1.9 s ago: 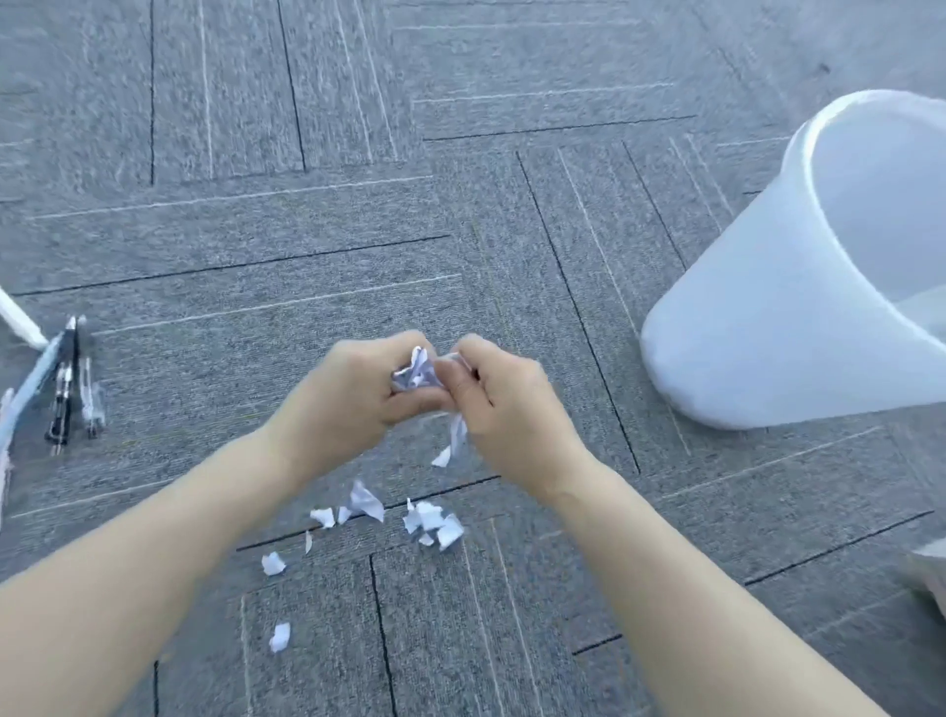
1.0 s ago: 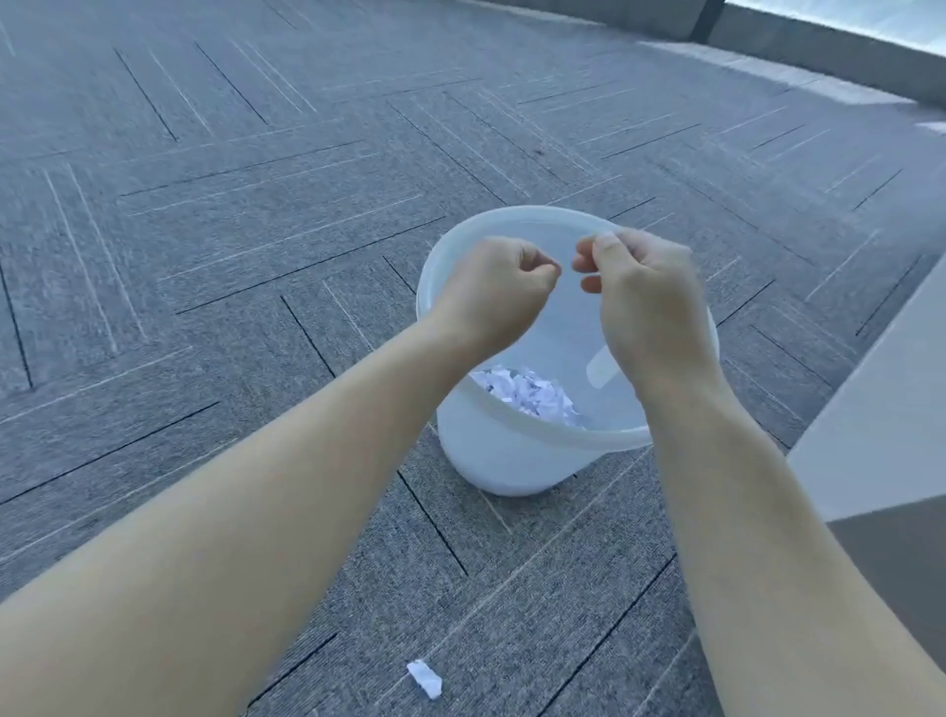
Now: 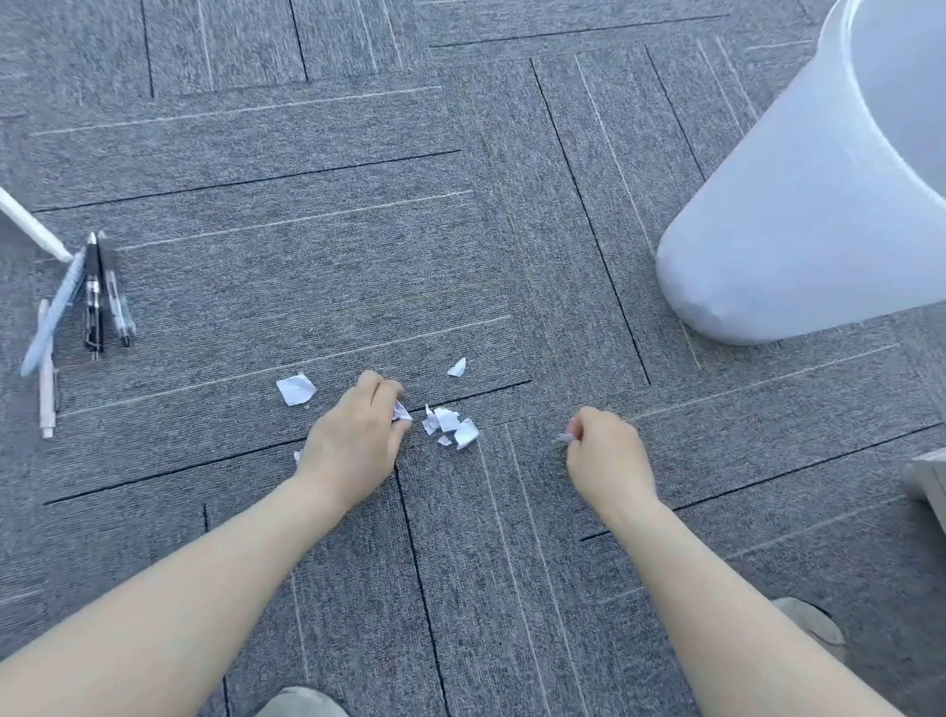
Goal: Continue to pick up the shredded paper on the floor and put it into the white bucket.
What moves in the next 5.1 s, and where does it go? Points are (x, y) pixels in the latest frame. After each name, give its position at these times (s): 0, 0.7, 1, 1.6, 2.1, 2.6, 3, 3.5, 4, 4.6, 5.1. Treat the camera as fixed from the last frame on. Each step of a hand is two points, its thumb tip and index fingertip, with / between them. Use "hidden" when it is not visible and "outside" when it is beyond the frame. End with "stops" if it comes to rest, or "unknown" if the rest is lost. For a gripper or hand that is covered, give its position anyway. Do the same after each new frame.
small white paper scraps: (399, 412) (385, 440) (319, 389) (301, 401) (352, 458) (306, 423) (283, 415) (323, 413) (274, 448) (259, 463) (246, 477)
small white paper scraps: (449, 426) (427, 422) (451, 370) (455, 383) (437, 388) (462, 380) (436, 396) (404, 415) (371, 435) hidden hidden
left hand: (407, 423)/(396, 394) (359, 456)/(359, 438) (307, 397)/(310, 392) (285, 401)/(295, 398) (354, 459)/(323, 423) (298, 429)/(297, 441) (269, 410)/(270, 425) (311, 407)/(303, 403) (265, 441)/(265, 445) (312, 509)/(298, 506) (233, 468)/(225, 493)
right hand: (577, 432)/(571, 434) (450, 442)/(442, 425) (458, 360)/(458, 366) (458, 351)/(460, 362) (424, 396)/(438, 373) (468, 380)/(454, 377) (452, 374)/(464, 379) (455, 376)/(465, 387) (387, 436)/(375, 423) (365, 443)/(353, 439) (319, 452)/(308, 450)

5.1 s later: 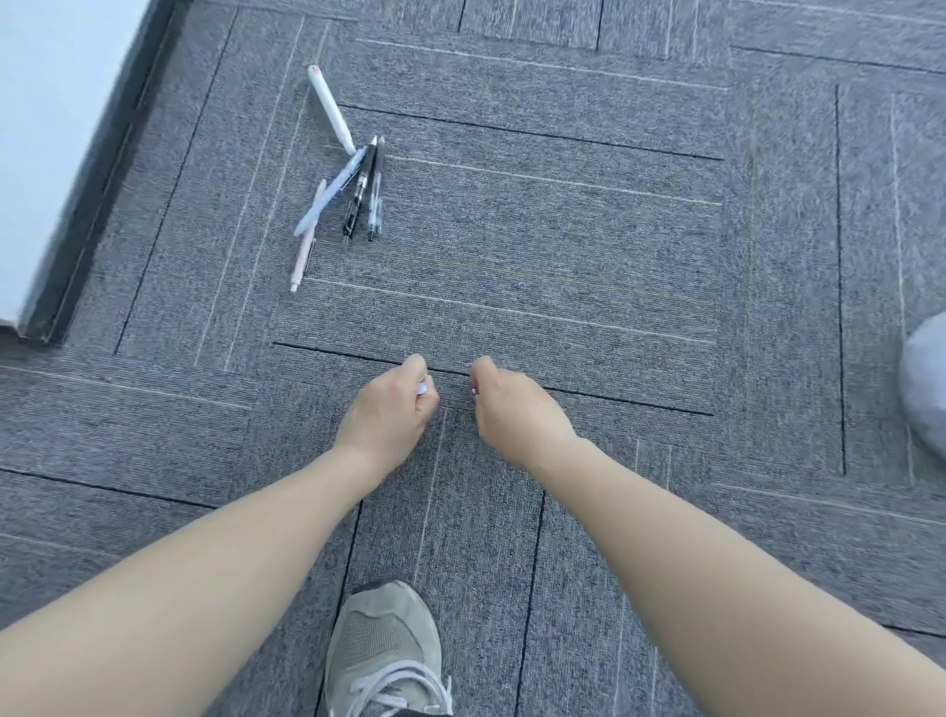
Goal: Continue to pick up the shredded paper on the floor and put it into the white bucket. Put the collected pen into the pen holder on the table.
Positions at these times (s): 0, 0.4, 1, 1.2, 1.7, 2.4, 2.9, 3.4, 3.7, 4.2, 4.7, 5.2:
small white paper scraps: (423, 389) (430, 365) hidden hidden hidden hidden hidden hidden hidden hidden hidden outside
white pen with red mark: (331, 109) (331, 109) (331, 109) (331, 109) (331, 109) (331, 109) (331, 109) (331, 109) (318, 114) (491, 133) hidden hidden
light blue pen: (330, 191) (330, 191) (330, 191) (330, 191) (330, 191) (333, 174) (323, 195) (274, 135) (292, 146) (445, 105) hidden hidden
pale pink pen: (306, 239) (306, 239) hidden hidden hidden (318, 194) (321, 201) (368, 170) (400, 148) (463, 107) hidden hidden
black pen: (359, 189) (359, 189) (359, 189) (359, 189) (359, 189) (359, 189) (365, 191) (356, 106) (322, 126) (512, 144) hidden hidden
clear gel pen: (375, 189) (375, 189) (375, 189) (375, 189) (375, 189) (375, 189) (375, 172) (435, 201) (479, 223) (568, 266) hidden hidden
left hand: (426, 377)/(414, 395) (434, 355)/(424, 374) outside outside outside (309, 194)/(298, 185) (301, 214)/(294, 217) (278, 170)/(276, 172) (296, 173)/(295, 181) (478, 121)/(486, 120) unknown
right hand: (491, 394)/(482, 388) (494, 379)/(494, 378) outside outside outside (378, 181)/(396, 190) (368, 173)/(388, 169) (362, 128)/(369, 126) (329, 150)/(347, 155) (497, 188)/(499, 189) unknown

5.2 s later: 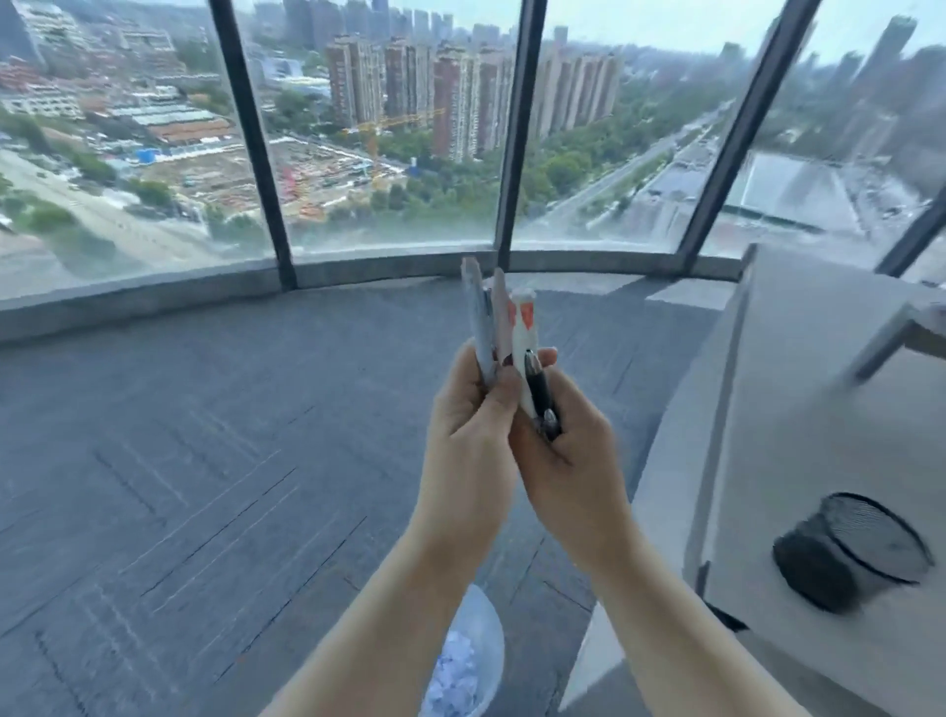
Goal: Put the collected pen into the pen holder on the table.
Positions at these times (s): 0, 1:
light blue pen: (479, 322) outside
pale pink pen: (501, 318) (903, 429)
black pen: (541, 393) outside
left hand: (512, 375)/(541, 347) (908, 464)/(933, 456)
right hand: (500, 392)/(510, 416) (903, 461)/(879, 458)

